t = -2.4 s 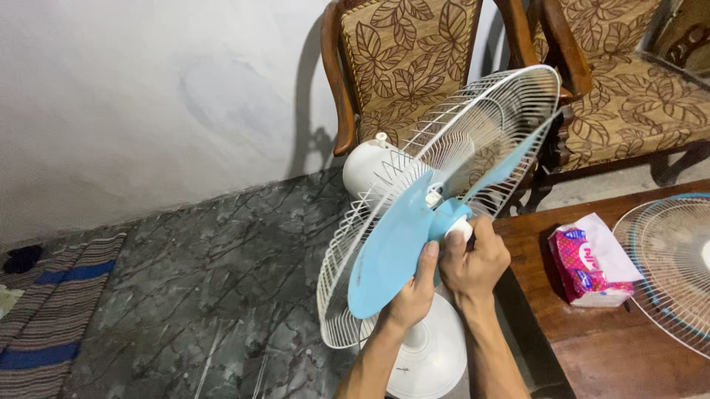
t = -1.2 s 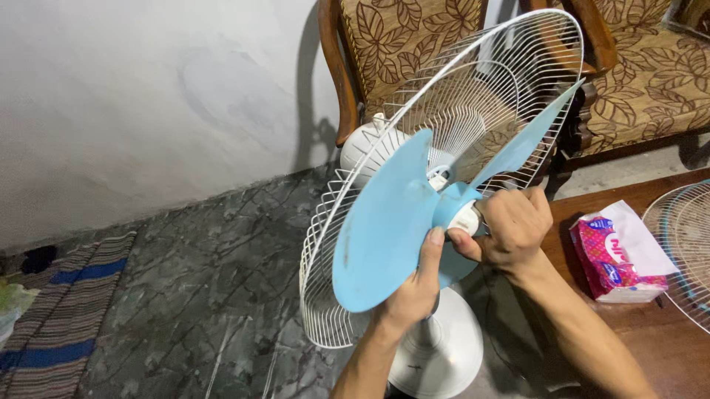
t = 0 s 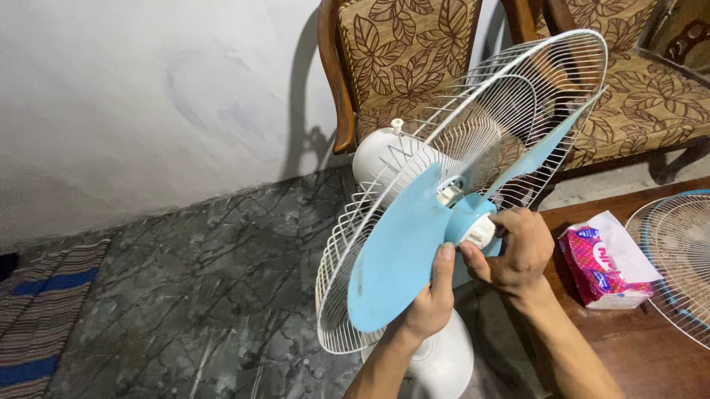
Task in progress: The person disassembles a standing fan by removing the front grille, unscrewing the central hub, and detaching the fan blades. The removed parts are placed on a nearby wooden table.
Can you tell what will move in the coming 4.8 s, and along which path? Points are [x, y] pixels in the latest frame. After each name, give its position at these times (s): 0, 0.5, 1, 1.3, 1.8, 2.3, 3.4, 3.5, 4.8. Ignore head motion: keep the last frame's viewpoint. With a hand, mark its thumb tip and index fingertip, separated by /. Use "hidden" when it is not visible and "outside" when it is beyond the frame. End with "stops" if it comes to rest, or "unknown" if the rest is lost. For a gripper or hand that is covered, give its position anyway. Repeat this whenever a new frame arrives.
white fan hub cap: [479, 232] [479, 256] [480, 253] [478, 240] [489, 233] [495, 234] [474, 239] stops
light blue three-blade fan propeller: [468, 221] [466, 245] [466, 246] [468, 235] [491, 233] [490, 232] [478, 236] [475, 234] [471, 228]
white standing fan with rear grille: [438, 186] [432, 216] [432, 218] [436, 211] [467, 208] [469, 198] stops
left hand: [449, 251]/[453, 245] [452, 284]/[449, 264] [473, 390]/[457, 358] [459, 305]/[418, 265] [468, 248]/[464, 235] [466, 251]/[463, 235] [456, 238]/[454, 228] [454, 240]/[451, 231] [445, 244]/[447, 238]
right hand: [460, 238]/[496, 219] [468, 261]/[483, 253] [468, 263]/[493, 246] [467, 252]/[495, 233] [483, 241]/[508, 226] [490, 224]/[503, 229] [457, 251]/[495, 228] [453, 250]/[494, 231] [462, 252]/[492, 231]

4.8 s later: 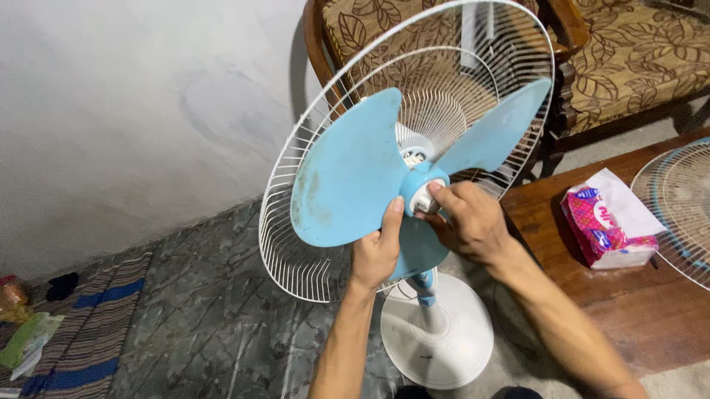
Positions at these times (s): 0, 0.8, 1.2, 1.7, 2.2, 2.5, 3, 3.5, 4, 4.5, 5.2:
left hand: [399, 205]/[404, 201] [399, 209]/[403, 201] [397, 208]/[402, 202] [397, 209]/[401, 203] [396, 210]/[400, 202] [396, 209]/[400, 199] [394, 214]/[394, 203] [393, 218]/[394, 213] stops
right hand: [421, 212]/[435, 187] [414, 211]/[446, 189] [412, 209]/[446, 187] [413, 216]/[445, 194] [426, 225]/[441, 194] [426, 223]/[438, 191] [422, 223]/[429, 188] [427, 230]/[437, 189] [429, 227]/[435, 192] [428, 231]/[437, 194] [435, 226]/[437, 193]

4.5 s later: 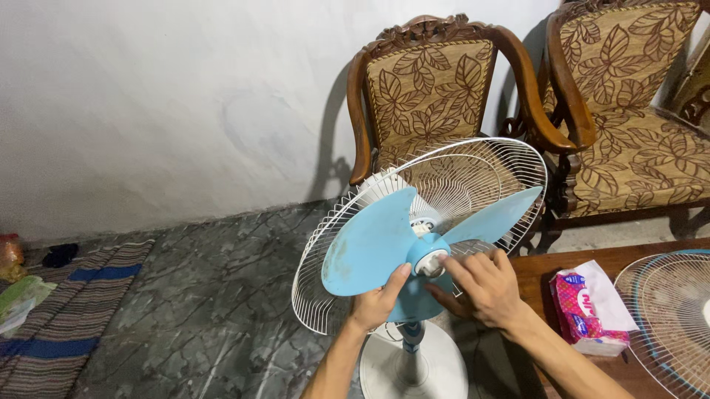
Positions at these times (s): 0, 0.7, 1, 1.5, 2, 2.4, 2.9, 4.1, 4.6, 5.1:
light blue three-blade fan propeller: [428, 254] [429, 254] [430, 255] [430, 256] [430, 255] [430, 256] [431, 256] [441, 254] stops
left hand: [406, 268]/[407, 262] [408, 269]/[408, 263] [408, 269]/[408, 265] [408, 270]/[408, 262] [408, 269]/[408, 260] [410, 270]/[409, 261] [410, 270]/[408, 261] [414, 263]/[429, 230] [411, 260]/[422, 232] [410, 261]/[420, 231]

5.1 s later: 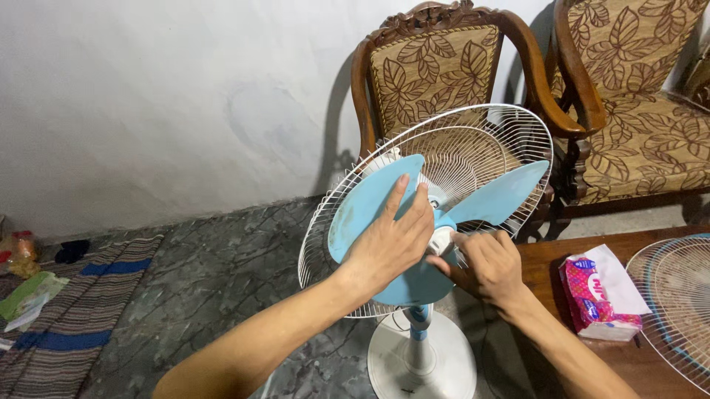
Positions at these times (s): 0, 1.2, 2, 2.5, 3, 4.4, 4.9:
white fan hub cap: [442, 239] [436, 240] [437, 243] [438, 243] [437, 244] [463, 255] [462, 270]
right hand: [431, 259]/[454, 231] [432, 257]/[450, 230] [436, 264]/[455, 238] [441, 262]/[458, 248] [437, 261]/[449, 238] [461, 259]/[473, 229] [459, 266]/[469, 238]

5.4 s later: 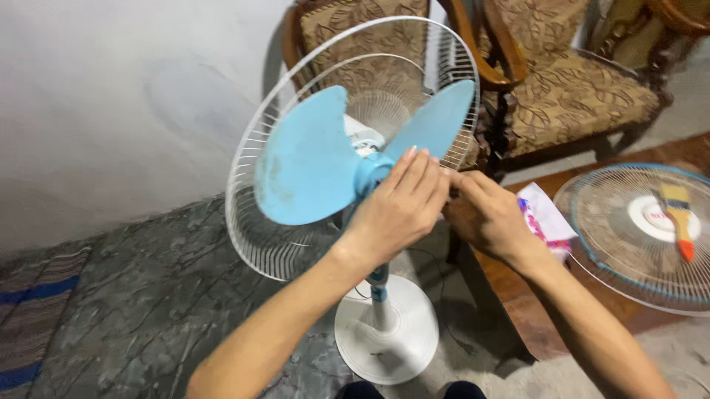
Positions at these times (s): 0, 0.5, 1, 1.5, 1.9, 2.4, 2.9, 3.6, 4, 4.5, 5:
white fan hub cap: [504, 200] [581, 212] [636, 235] [627, 237] [631, 237] [638, 237] stops
light blue three-blade fan propeller: [375, 175] [375, 175] [375, 175] [375, 175] [375, 175] [375, 175] [375, 175] [360, 170] [362, 174] [366, 175] [368, 177]
left hand: [431, 199]/[440, 164] [569, 234]/[580, 194] [606, 249]/[615, 231] [604, 241]/[617, 229] [575, 207]/[582, 185] [420, 193]/[412, 179] [345, 221]/[335, 207] [339, 196]/[340, 195] [342, 200]/[342, 198] [347, 203]/[342, 193] [354, 201]/[347, 191]
right hand: [449, 208]/[446, 171] [578, 226]/[581, 200] [636, 240]/[645, 229] [624, 240]/[637, 218] [590, 191]/[591, 175] [451, 162]/[451, 152] [392, 185]/[389, 173] [381, 182]/[374, 170] [383, 185]/[377, 172] [388, 182]/[381, 177] [389, 184]/[381, 177]

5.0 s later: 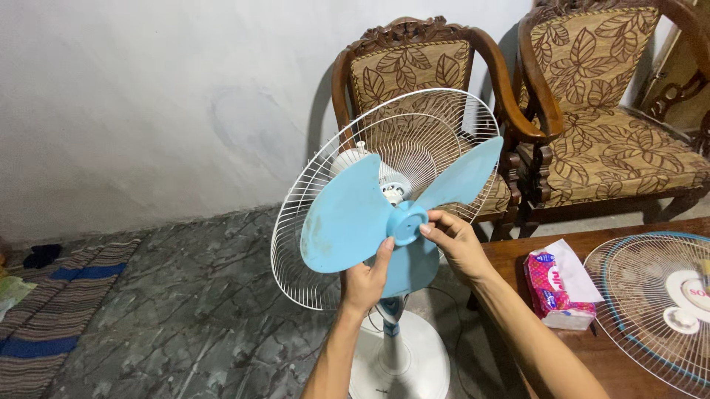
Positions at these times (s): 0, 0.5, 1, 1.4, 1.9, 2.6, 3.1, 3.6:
light blue three-blade fan propeller: [407, 224] [410, 225] [431, 237] [536, 239] [656, 229] [648, 264] [635, 269] [639, 269]
left hand: [390, 242]/[383, 232] [391, 246]/[387, 235] [410, 259]/[407, 252] [511, 265]/[510, 256] [619, 236]/[614, 240] [597, 296]/[603, 279] [619, 307]/[628, 284] [622, 295]/[630, 275]
right hand: [424, 229]/[417, 221] [427, 231]/[420, 222] [447, 241]/[439, 228] [546, 245]/[538, 233] [671, 242]/[671, 241] [655, 272]/[666, 284] [652, 277]/[665, 284] [667, 268]/[678, 273]

